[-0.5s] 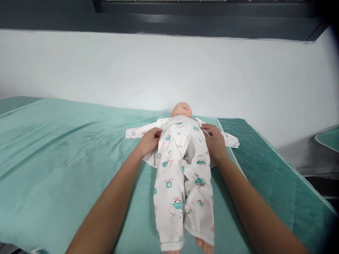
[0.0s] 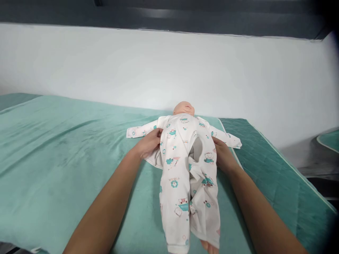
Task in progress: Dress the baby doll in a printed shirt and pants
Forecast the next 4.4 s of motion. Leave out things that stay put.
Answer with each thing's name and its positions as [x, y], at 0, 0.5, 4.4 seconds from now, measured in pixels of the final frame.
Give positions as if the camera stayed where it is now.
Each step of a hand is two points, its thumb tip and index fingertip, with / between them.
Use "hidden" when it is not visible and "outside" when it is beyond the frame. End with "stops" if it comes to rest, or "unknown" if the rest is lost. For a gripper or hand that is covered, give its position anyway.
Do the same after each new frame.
left hand: [167, 143]/[169, 135] [175, 139]/[174, 132] [173, 134]/[172, 134]
right hand: [204, 140]/[200, 141] [206, 137]/[197, 138] [203, 139]/[201, 132]

